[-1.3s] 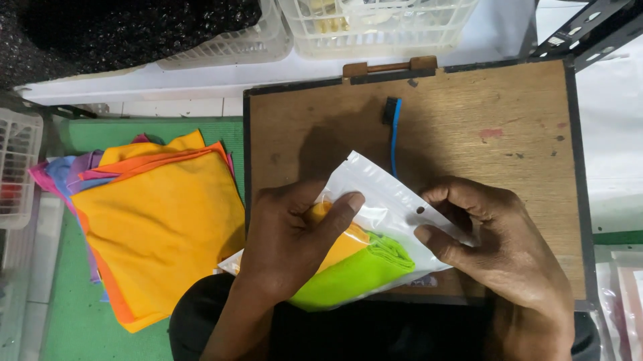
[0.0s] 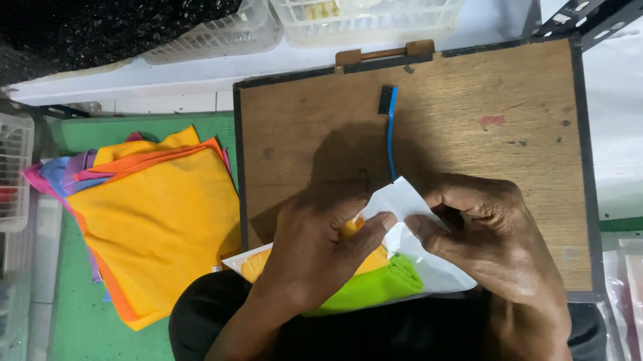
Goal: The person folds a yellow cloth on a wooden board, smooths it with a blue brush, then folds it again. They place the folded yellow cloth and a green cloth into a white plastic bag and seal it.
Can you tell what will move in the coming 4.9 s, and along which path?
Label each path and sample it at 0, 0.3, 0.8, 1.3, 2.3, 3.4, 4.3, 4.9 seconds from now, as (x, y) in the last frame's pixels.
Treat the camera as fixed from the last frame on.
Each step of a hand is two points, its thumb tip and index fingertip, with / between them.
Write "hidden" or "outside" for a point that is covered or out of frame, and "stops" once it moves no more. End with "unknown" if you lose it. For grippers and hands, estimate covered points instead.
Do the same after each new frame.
white plastic bag with yellow and green cloths: (367, 264) (369, 269) (372, 277) (372, 280) (364, 270) (326, 242) outside outside
left hand: (383, 226)/(365, 224) (389, 230)/(378, 224) (400, 238)/(389, 229) (404, 242)/(389, 245) (384, 216)/(377, 205) (280, 184)/(279, 180) outside outside
right hand: (413, 231)/(433, 231) (411, 231)/(422, 222) (412, 227)/(417, 222) (412, 221)/(419, 227) (398, 223)/(411, 225) (423, 209)/(434, 214) outside outside

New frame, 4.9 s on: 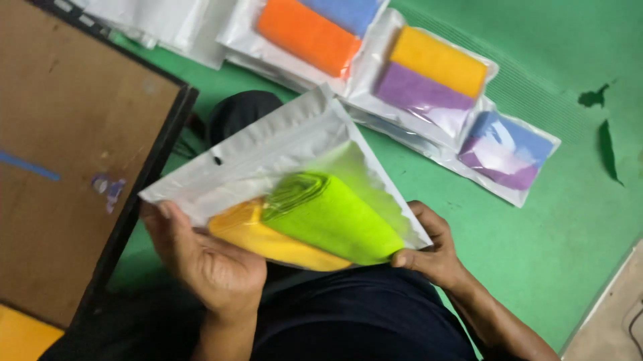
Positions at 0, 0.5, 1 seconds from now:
white plastic bag with yellow and green cloths: (299, 203) (531, 195) (531, 168)
left hand: (203, 212)/(177, 197) (454, 209)/(458, 200) (464, 185)/(463, 168)
right hand: (395, 261)/(393, 222) (604, 208)/(591, 207) (597, 163)/(585, 159)

